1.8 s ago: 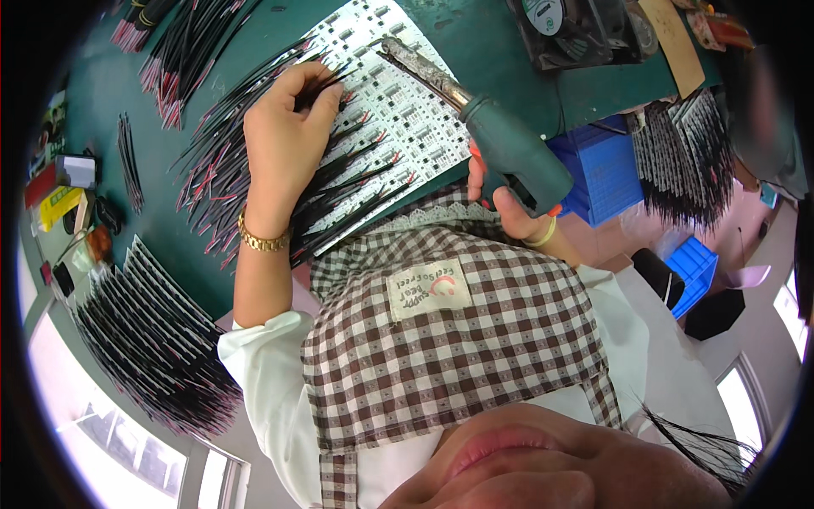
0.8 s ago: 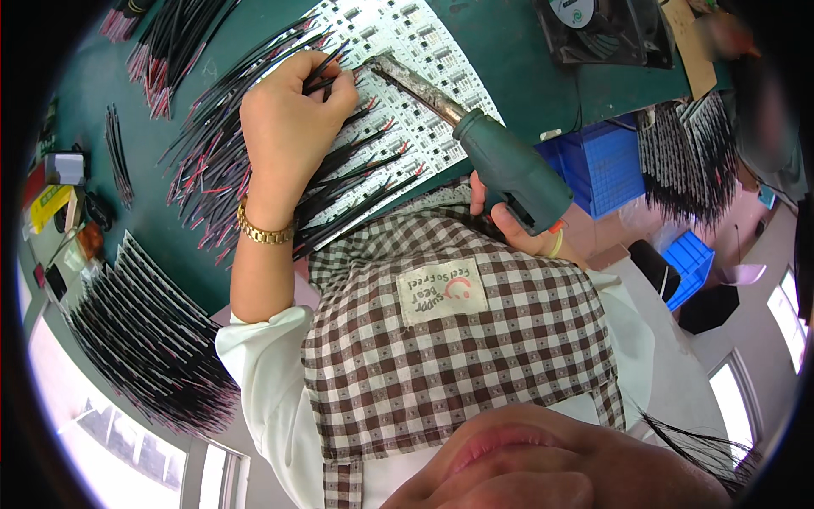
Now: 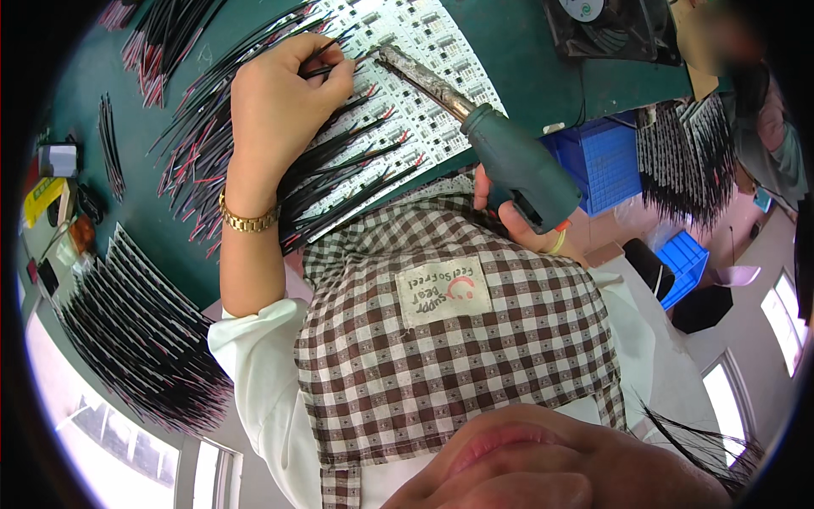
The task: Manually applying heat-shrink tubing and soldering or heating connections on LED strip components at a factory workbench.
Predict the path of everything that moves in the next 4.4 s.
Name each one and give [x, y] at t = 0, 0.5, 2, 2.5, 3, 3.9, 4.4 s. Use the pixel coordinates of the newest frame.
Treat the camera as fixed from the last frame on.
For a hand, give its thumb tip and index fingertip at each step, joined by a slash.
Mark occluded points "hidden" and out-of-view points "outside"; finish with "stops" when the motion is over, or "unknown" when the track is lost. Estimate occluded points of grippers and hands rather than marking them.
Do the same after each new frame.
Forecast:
green soldering gun: [502, 146] [533, 160] [515, 163] [529, 159] [526, 174] [561, 170] [531, 174]
black wires with blue and white tips: [320, 59] [325, 65] [347, 84] [336, 78] [354, 88] [371, 115] [368, 118]
left hand: [346, 64]/[331, 57] [351, 70]/[340, 62] [372, 82]/[354, 78] [363, 83]/[346, 77] [381, 92]/[364, 84] [397, 100]/[382, 100] [393, 105]/[381, 107]
right hand: [487, 219]/[477, 164] [511, 234]/[485, 171] [500, 223]/[490, 178] [528, 227]/[496, 169] [513, 238]/[501, 192] [545, 242]/[520, 169] [534, 224]/[510, 187]

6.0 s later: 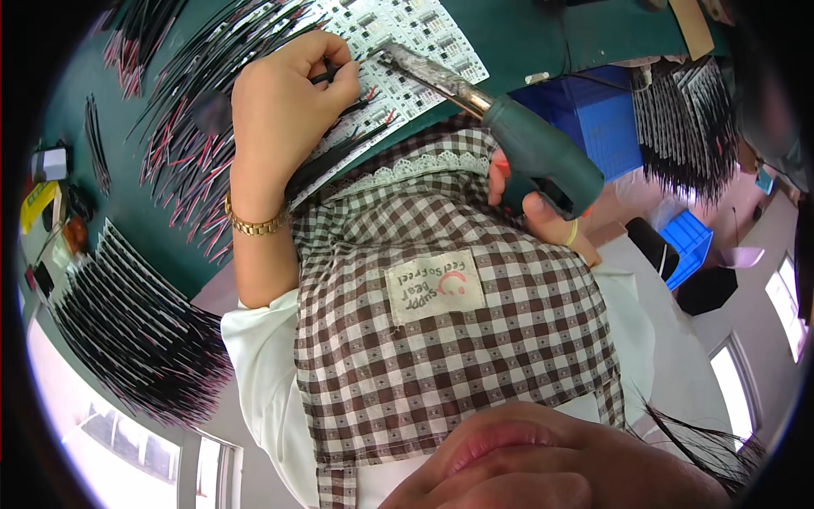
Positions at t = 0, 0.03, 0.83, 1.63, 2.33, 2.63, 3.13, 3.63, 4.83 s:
green soldering gun: [524, 135] [529, 138] [540, 199] [542, 218] [587, 142] [585, 138] [550, 169] [523, 163] [532, 160]
black wires with blue and white tips: hidden hidden [50, 169] [42, 219] [71, 227] [167, 342] [380, 128] [380, 126] [387, 117]
left hand: [348, 67]/[338, 63] [346, 67]/[337, 63] [53, 182]/[49, 185] [47, 221]/[48, 221] [52, 221]/[57, 208] [126, 246]/[107, 228] [360, 116]/[380, 83] [361, 106]/[372, 75] [362, 103]/[387, 78]
right hand: [523, 210]/[492, 164] [529, 214]/[492, 163] [548, 313]/[473, 201] [546, 307]/[480, 210] [591, 220]/[527, 134] [587, 219]/[523, 130] [546, 234]/[510, 166] [518, 228]/[501, 189] [528, 224]/[511, 175]

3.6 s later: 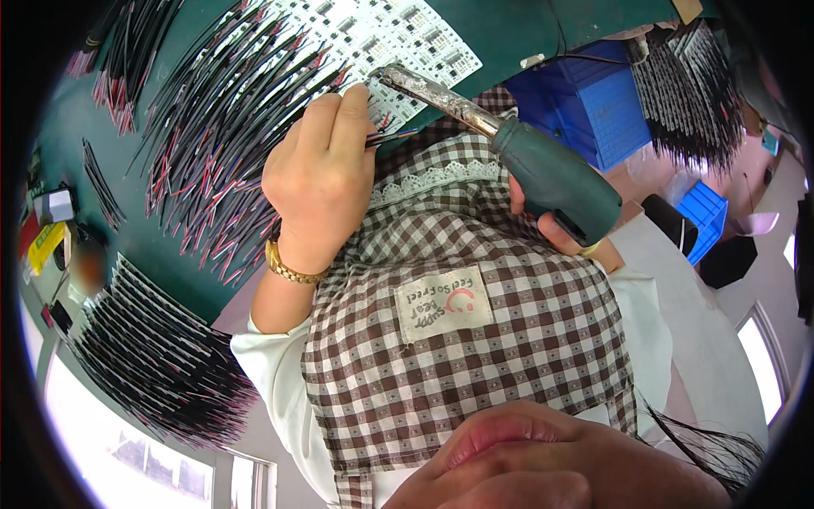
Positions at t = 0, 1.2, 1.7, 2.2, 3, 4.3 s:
green soldering gun: [534, 162] [544, 158] [575, 160] [568, 152] [553, 178] [558, 179]
black wires with blue and white tips: [379, 140] [384, 130] [393, 129] [382, 185] [418, 157] [413, 156]
left hand: [357, 121]/[363, 89] [357, 118]/[378, 90] [366, 116]/[385, 85] [378, 142]/[383, 115] [393, 138]/[412, 111] [376, 128]/[408, 106]
right hand: [535, 232]/[515, 191] [545, 227]/[523, 175] [559, 227]/[541, 177] [565, 220]/[541, 147] [555, 244]/[538, 194] [570, 241]/[541, 204]

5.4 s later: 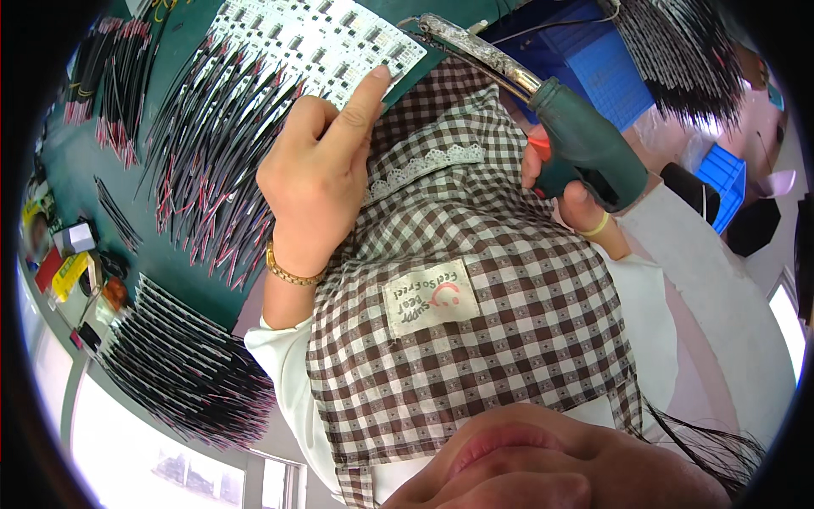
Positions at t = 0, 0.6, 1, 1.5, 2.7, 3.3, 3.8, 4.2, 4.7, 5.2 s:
green soldering gun: [568, 123] [560, 131] [558, 135] [546, 141] [551, 147] [564, 110] [589, 136] [584, 185] [271, 50] [152, 77]
black wires with blue and white tips: hidden hidden hidden hidden hidden hidden [385, 41] outside hidden hidden
left hand: [359, 123]/[387, 78] [369, 94]/[375, 72] [374, 90]/[387, 69] [373, 88]/[387, 71] [386, 83]/[394, 74] [375, 110]/[382, 101] [375, 81]/[376, 67] [359, 110]/[358, 103] [83, 141]/[72, 144] unknown
right hand: [570, 196]/[533, 124] [569, 203]/[522, 138] [567, 198]/[530, 143] [543, 215]/[526, 154] [546, 205]/[540, 163] [543, 165]/[527, 123] [576, 194]/[537, 123] [566, 266]/[517, 156] [310, 176]/[241, 123] [158, 158]/[166, 112]

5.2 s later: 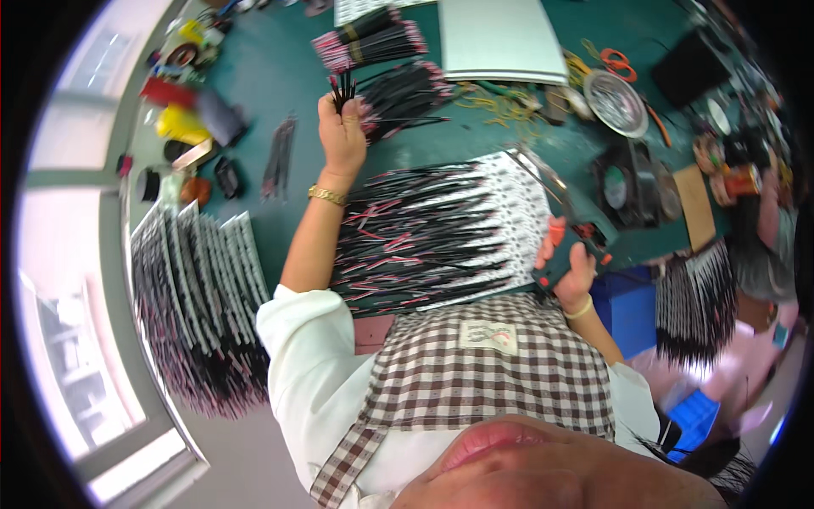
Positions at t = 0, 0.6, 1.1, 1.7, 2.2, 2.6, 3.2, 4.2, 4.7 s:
green soldering gun: [579, 223] [533, 223] [541, 216] [544, 210] [547, 226] [553, 221] [581, 179] [555, 197] [563, 197]
bunch of black wires with red tips: [343, 99] [290, 149] [336, 176] [320, 174] [256, 197] [254, 156] [481, 158] stops
left hand: [352, 100]/[348, 99] [305, 147]/[304, 145] [345, 188]/[340, 169] [319, 177]/[316, 165] [253, 178]/[245, 181] [262, 141]/[267, 127] [486, 157]/[501, 147] [483, 153]/[494, 144] [480, 149]/[494, 142]
right hand: [581, 245]/[552, 219] [539, 248]/[509, 226] [543, 243]/[514, 222] [550, 239]/[521, 218] [549, 249]/[517, 231] [554, 237]/[529, 220] [585, 200]/[558, 189] [549, 226]/[543, 205] [554, 224]/[549, 199]

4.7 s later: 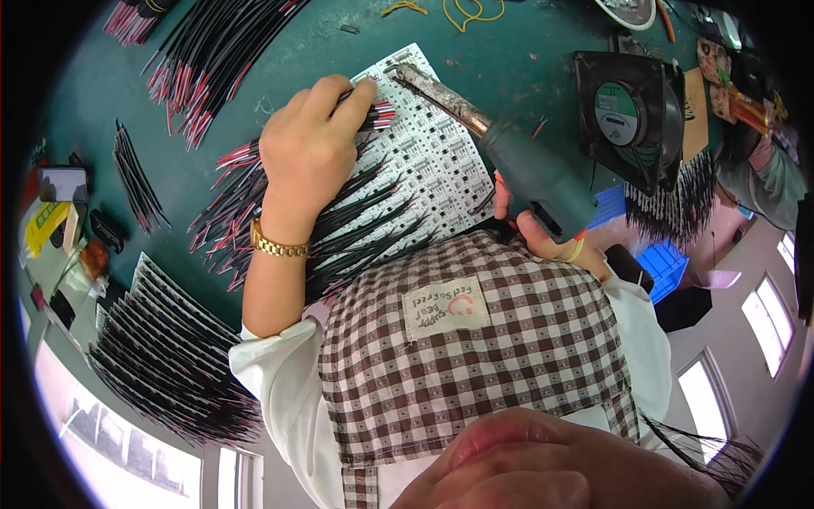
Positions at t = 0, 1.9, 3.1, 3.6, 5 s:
green soldering gun: [521, 160] [559, 183] [537, 180] [536, 180] [544, 185]
bunch of black wires with red tips: [346, 125] [326, 165] [387, 142] stops
left hand: [345, 107]/[369, 87] [327, 137]/[342, 107] [383, 131]/[396, 112] [381, 133]/[399, 112] [375, 126]/[405, 108]
right hand: [509, 221]/[495, 161] [555, 249]/[524, 187] [526, 228]/[512, 186] [525, 233]/[510, 199] [529, 232]/[515, 192]

